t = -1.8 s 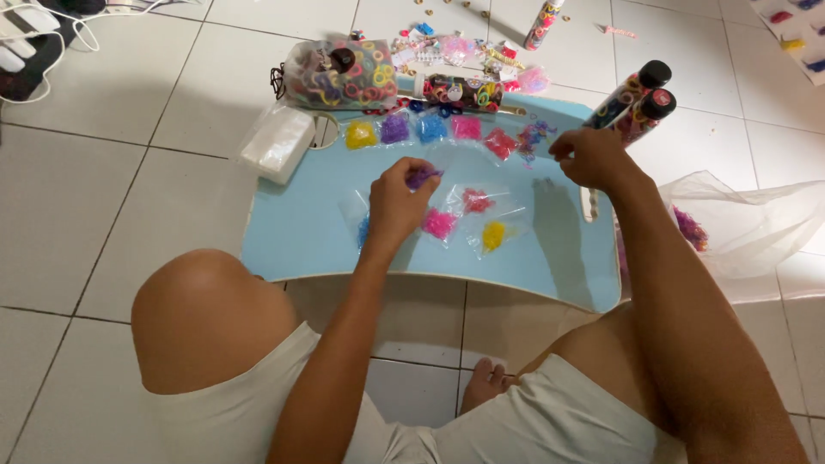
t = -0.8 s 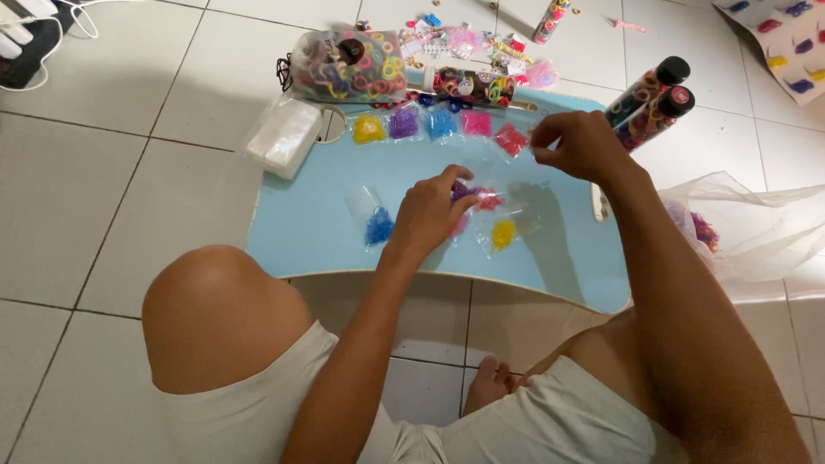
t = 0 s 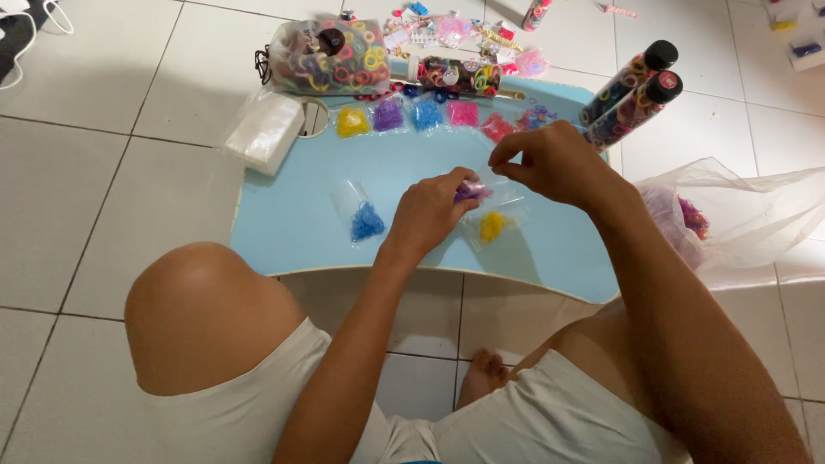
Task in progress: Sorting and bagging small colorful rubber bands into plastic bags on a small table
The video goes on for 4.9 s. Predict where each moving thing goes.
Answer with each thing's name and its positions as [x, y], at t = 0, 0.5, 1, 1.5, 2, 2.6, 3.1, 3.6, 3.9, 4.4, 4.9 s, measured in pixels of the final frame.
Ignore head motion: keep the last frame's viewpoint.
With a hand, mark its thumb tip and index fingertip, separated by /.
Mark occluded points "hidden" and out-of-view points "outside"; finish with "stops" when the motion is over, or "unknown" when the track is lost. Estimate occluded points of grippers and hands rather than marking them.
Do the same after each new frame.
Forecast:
small bag of purple rubber bands: [469, 191] [472, 191] [471, 190] [468, 190] [412, 177] [392, 183] [383, 185] stops
small bag of pink rubber bands: [436, 217] [436, 217] [436, 217] [436, 217] [436, 217] [436, 217] [436, 217] [436, 217] [431, 206] [431, 203] [436, 195]
left hand: [476, 204]/[474, 178] [478, 203]/[473, 178] [478, 199]/[471, 175] [477, 197]/[469, 172] [420, 182]/[414, 166] [391, 182]/[375, 148] [390, 179]/[373, 145] [448, 215]/[431, 189] [444, 206]/[431, 187] [441, 202]/[433, 180] [452, 195]/[444, 172]
right hand: [498, 167]/[490, 166] [503, 180]/[476, 176] [494, 185]/[472, 175] [486, 182]/[468, 172] [554, 126]/[543, 126] [537, 158]/[532, 151] [528, 155]/[531, 155] [512, 154]/[511, 146] [475, 170]/[470, 164] [469, 172]/[459, 173] [463, 170]/[456, 169]

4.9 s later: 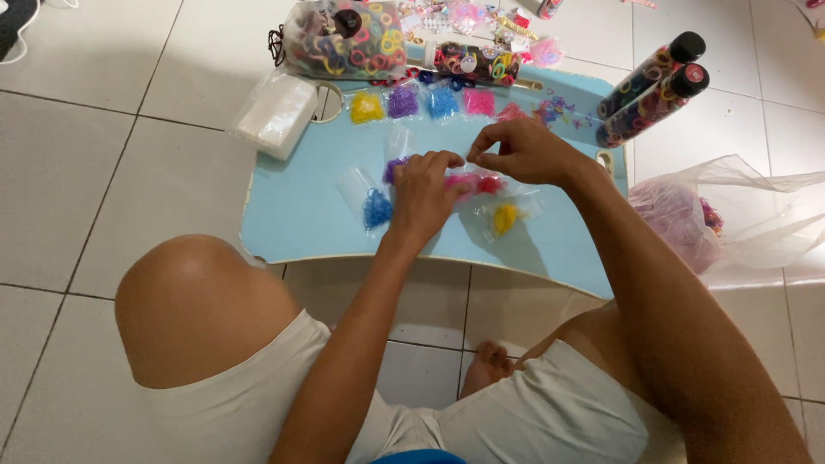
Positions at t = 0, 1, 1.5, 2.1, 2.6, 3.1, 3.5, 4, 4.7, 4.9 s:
small bag of pink rubber bands: [460, 184] [463, 188] [465, 187] [460, 186] [452, 206] [476, 200] [480, 194] [467, 175] [439, 183] [441, 180]
left hand: [467, 185]/[460, 162] [467, 186]/[463, 160] [470, 187]/[463, 158] [473, 190]/[464, 167] [466, 201]/[456, 174] [488, 179]/[473, 158] [504, 185]/[485, 163] [483, 176]/[469, 156] [466, 182]/[459, 156] [466, 184]/[460, 156]
right hand: [480, 159]/[472, 158] [477, 164]/[469, 161] [475, 159]/[471, 160] [475, 150]/[474, 151] [570, 98]/[565, 92] [545, 100]/[543, 91] [541, 52]/[553, 41] [532, 111]/[530, 96] [473, 159]/[472, 158] [472, 145]/[473, 148]

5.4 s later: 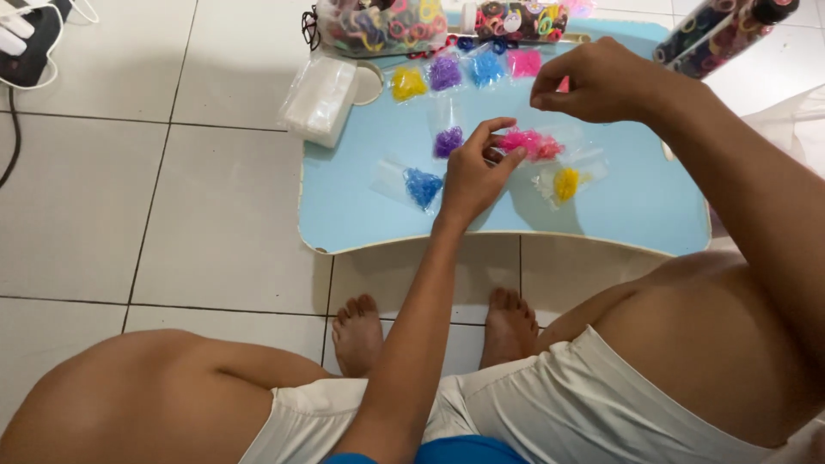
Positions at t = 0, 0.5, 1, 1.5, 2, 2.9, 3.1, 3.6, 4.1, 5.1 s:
small bag of pink rubber bands: [518, 143] [510, 133] [500, 133] [500, 135] [506, 140] [511, 141] [509, 143] [512, 145] stops
left hand: [522, 150]/[514, 124] [512, 141]/[503, 123] [507, 138]/[495, 116] [506, 141]/[498, 117] [517, 145]/[510, 124] [520, 148]/[514, 127] [520, 149]/[513, 128] [522, 148]/[514, 127] [524, 149]/[514, 128] [521, 151]/[515, 134]
right hand: [536, 103]/[538, 106] [536, 92]/[536, 92] [570, 30]/[563, 31] [603, 132]/[598, 118] [572, 124]/[564, 113] [619, 109]/[608, 79] [598, 112]/[595, 87] [603, 104]/[604, 100] [605, 104]/[603, 101] [752, 42]/[788, 44]

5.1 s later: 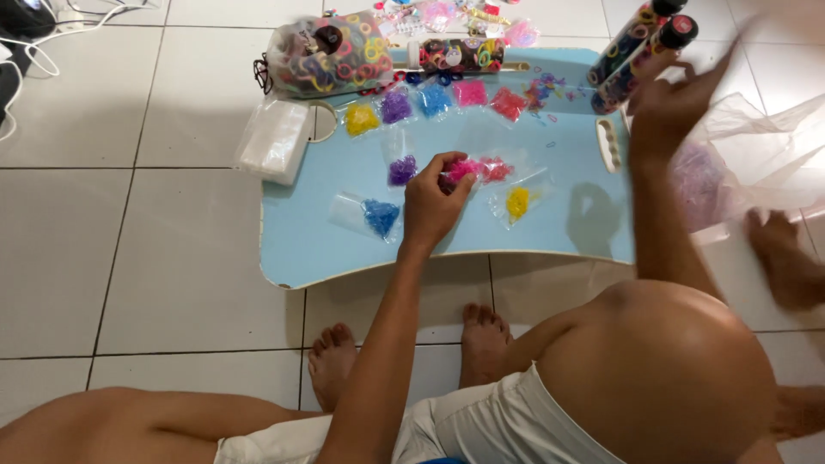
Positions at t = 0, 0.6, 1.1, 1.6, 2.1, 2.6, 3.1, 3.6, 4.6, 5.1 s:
small bag of purple rubber bands: [402, 170] [402, 170] [402, 170] [402, 170] [402, 170] [402, 170] [408, 153] [444, 158] [384, 157] [382, 163]
left hand: [471, 176]/[465, 160] [471, 179]/[464, 159] [476, 183]/[464, 160] [477, 181]/[465, 159] [471, 181]/[463, 161] [435, 162]/[402, 144] [420, 159]/[402, 146] [457, 165]/[441, 140] [402, 162]/[385, 147] [398, 168]/[378, 155]
right hand: [667, 65]/[697, 65] [550, 91]/[554, 84] [532, 117]/[532, 111] [501, 115]/[501, 110] [501, 87]/[519, 79] [496, 116]/[499, 121] [493, 112]/[490, 113] [474, 120]/[473, 118] [566, 131]/[556, 117] [557, 125]/[545, 118]

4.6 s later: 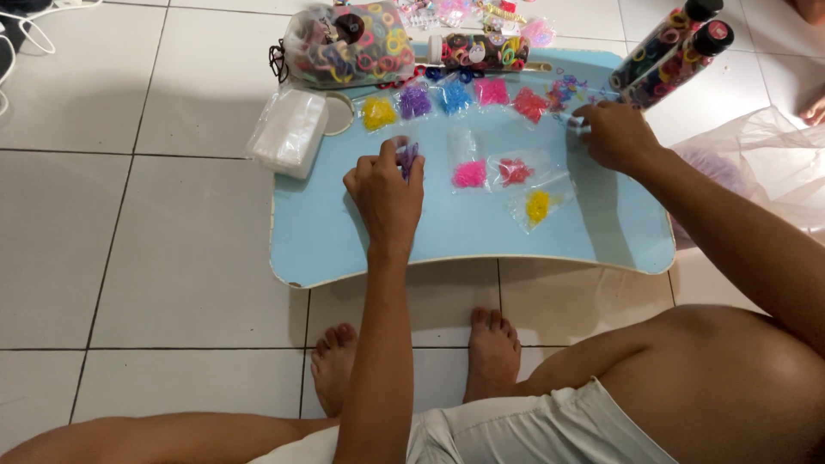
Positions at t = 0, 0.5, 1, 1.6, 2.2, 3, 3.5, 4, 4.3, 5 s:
small bag of purple rubber bands: [406, 157] [403, 164] [380, 151] stops
small bag of blue rubber bands: [393, 220] [393, 220] [393, 220] [393, 220] [393, 220] [416, 209] [466, 194] [470, 198] [478, 199] [480, 179]
left hand: [420, 162]/[403, 146] [414, 168]/[394, 154] [402, 173]/[356, 143] [465, 176]/[441, 149] [475, 183]/[452, 152] [398, 177]/[399, 174] [466, 164]/[468, 164] [475, 164]/[476, 172] [478, 163]/[477, 160] [486, 186]/[479, 163]
right hand: [583, 137]/[574, 122] [576, 130]/[563, 123] [587, 137]/[570, 137] [582, 154]/[575, 148] [575, 153]/[578, 150] [557, 134]/[557, 135] [493, 148]/[491, 147] [494, 165]/[491, 167] [491, 181]/[487, 177] [530, 140]/[520, 113]

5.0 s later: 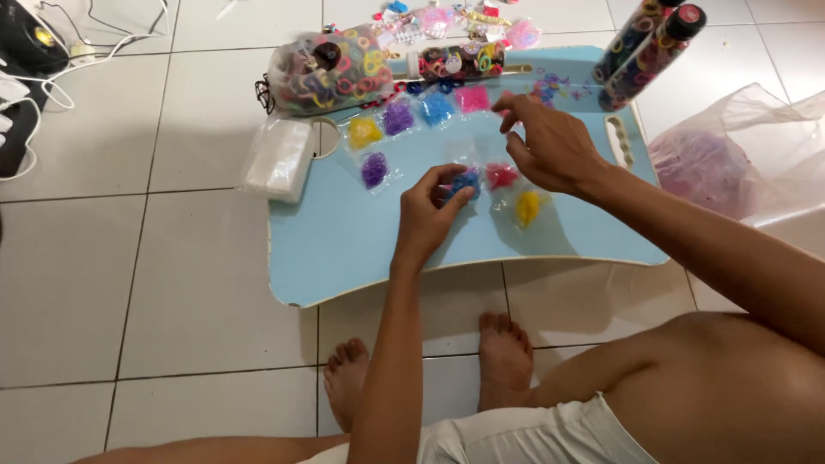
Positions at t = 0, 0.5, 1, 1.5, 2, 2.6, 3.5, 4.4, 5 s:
left hand: [469, 191]/[460, 169] [458, 182]/[450, 168] [470, 189]/[461, 175] [467, 191]/[461, 178] [476, 195]/[462, 181] [475, 195]/[461, 182] [476, 198]/[464, 180] [481, 204]/[471, 182] [480, 202]/[472, 179]
right hand: [506, 141]/[493, 116] [552, 137]/[540, 130] [550, 151]/[542, 143] [555, 149]/[558, 136] [549, 134]/[553, 132] [555, 118]/[555, 115] [547, 141]/[549, 135] [503, 152]/[499, 155] [582, 144]/[570, 135]

